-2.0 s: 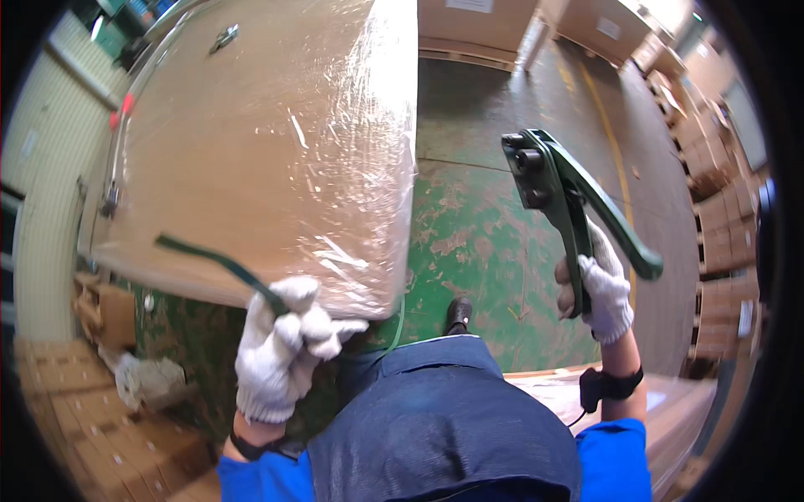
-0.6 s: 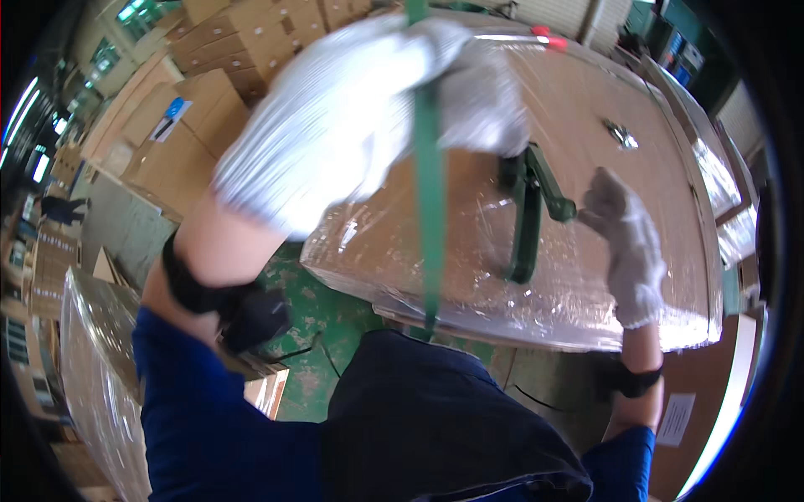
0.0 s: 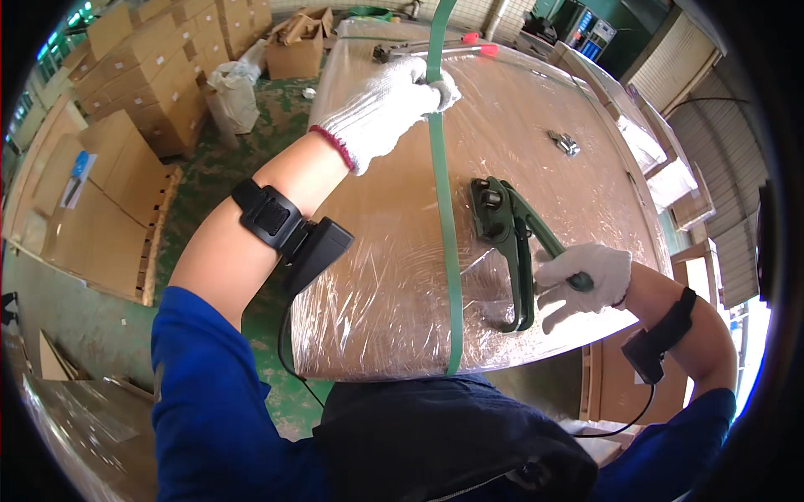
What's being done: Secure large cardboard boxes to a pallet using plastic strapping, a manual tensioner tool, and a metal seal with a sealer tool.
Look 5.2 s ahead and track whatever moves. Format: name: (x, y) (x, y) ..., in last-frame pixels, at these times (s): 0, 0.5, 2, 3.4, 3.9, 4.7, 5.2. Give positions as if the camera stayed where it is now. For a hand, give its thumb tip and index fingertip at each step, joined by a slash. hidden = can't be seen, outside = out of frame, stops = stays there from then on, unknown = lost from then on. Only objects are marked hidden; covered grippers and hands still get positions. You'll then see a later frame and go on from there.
green strap tensioner: (505, 236) (505, 220) (458, 315) (453, 290) (449, 275) (453, 270) (453, 270)
green plastic strap: (442, 188) (457, 196) (428, 307) (377, 85) stops
left hand: (450, 93)/(454, 89) (459, 120)/(460, 119) (429, 380)/(412, 317) outside/(306, 498) (269, 474)/(257, 461) (216, 256)/(225, 244) (188, 171)/(196, 165)
right hand: (538, 272)/(525, 271) (499, 274)/(498, 267) (471, 317)/(442, 280) (476, 269)/(463, 255) (501, 276)/(488, 271) (566, 462)/(587, 441) (327, 66)/(376, 57)

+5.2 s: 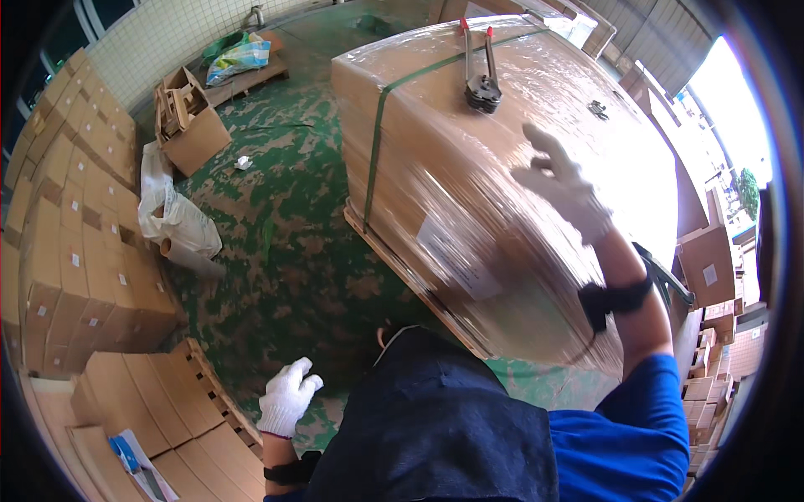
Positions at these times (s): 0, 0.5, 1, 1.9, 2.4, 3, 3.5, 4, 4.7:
green plastic strap: (319, 112) (319, 112) (319, 112) (319, 112) (319, 112) (319, 112) (319, 112) (267, 100) (303, 53)
red-handled sealer tool: (481, 73) (487, 73) (527, 74) (495, 45) stops
left hand: (318, 379)/(307, 362) (271, 279)/(264, 271) (267, 183)/(267, 179) (251, 114)/(256, 115) (289, 77)/(295, 80) (294, 64)/(300, 68) (328, 85)/(342, 88) (325, 103)/(327, 107) (303, 6)/(319, 7)
right hand: (518, 174)/(531, 133) (482, 112)/(497, 88) (564, 115)/(570, 100) (389, 78)/(401, 70) (389, 84)/(413, 74) (389, 94)/(416, 77) (386, 93)/(414, 75) (382, 83)/(409, 67) (322, 53)/(331, 48)

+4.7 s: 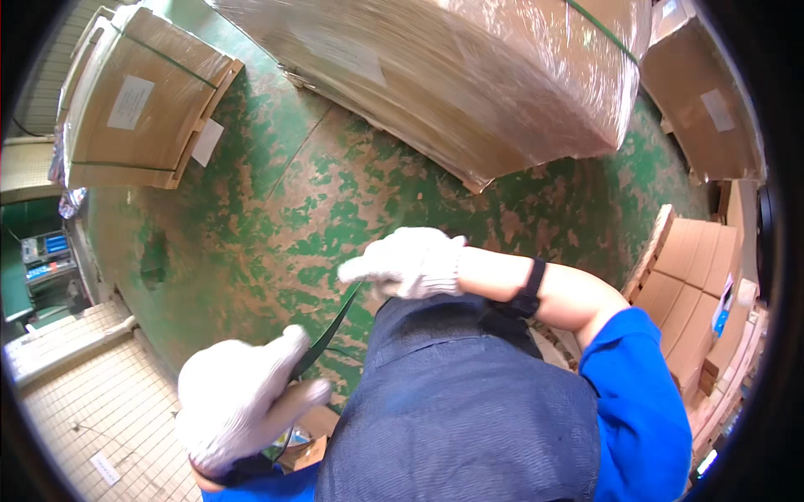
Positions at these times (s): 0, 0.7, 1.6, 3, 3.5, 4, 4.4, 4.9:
green plastic strap: (329, 331) (351, 323) (514, 94) outside outside outside outside outside
left hand: (318, 390)/(297, 345) (191, 428)/(162, 403) (433, 313)/(416, 288) outside unknown
right hand: (379, 277)/(350, 264) (454, 171)/(431, 163) outside unknown

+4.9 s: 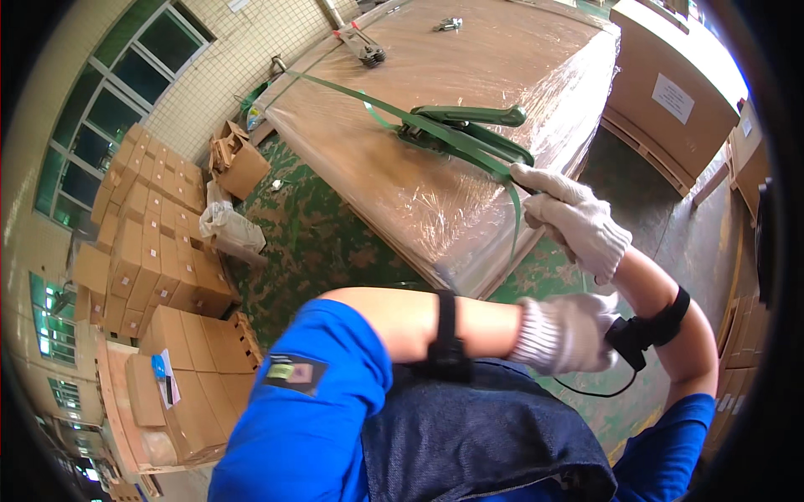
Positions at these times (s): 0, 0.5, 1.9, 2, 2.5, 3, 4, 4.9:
green strap tensioner: (455, 132) (455, 132) (438, 123) (443, 124) (457, 137) (453, 132) (460, 141) (438, 171)
green plastic strap: (440, 132) (438, 155) (352, 97) (353, 97) (449, 148) (454, 143) (487, 176) (471, 200)
left hand: (595, 344)/(589, 343) (402, 139)/(404, 129) (422, 154)/(433, 115) (422, 152)/(435, 113) (422, 157)/(435, 115) (422, 148)/(447, 120) (414, 146)/(438, 119) (377, 149)/(406, 128)
right hand: (536, 210)/(520, 182) (544, 243)/(538, 215) (460, 109)/(484, 89) (454, 94)/(463, 66) (478, 153)/(504, 127) (484, 144)/(507, 120) (521, 198)/(534, 195) (532, 243)/(532, 249)

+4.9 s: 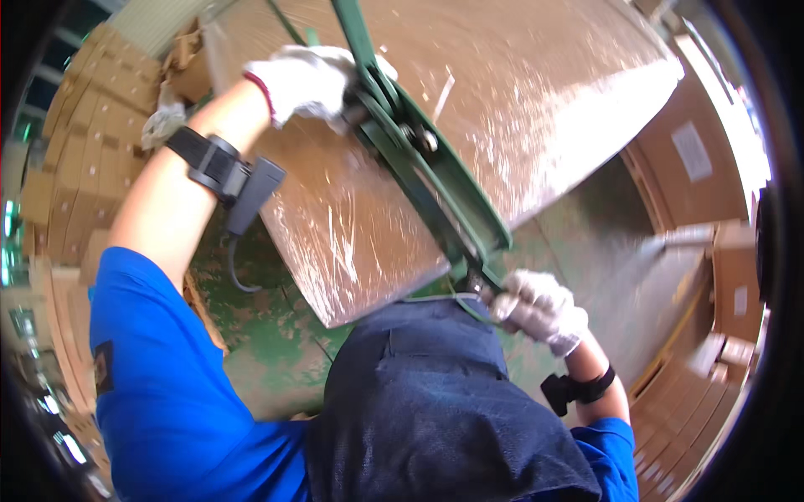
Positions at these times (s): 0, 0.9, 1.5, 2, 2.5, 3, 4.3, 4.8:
green strap tensioner: (408, 157) (396, 120) (407, 113) (401, 111) (406, 105) (409, 99) (405, 87) (406, 88)
green plastic strap: (440, 213) (315, 41) (335, 62) (328, 47) stops
left hand: (334, 103)/(383, 82) (536, 264)/(504, 223) (515, 272)/(514, 204) (516, 254)/(513, 185) (511, 230)/(518, 177) (509, 246)/(525, 185) (494, 215)/(507, 184) (512, 222)/(524, 179)
right hand: (494, 304)/(491, 303) (447, 106)/(399, 100) (337, 58)/(322, 33) (405, 27)/(359, 12) outside outside outside outside

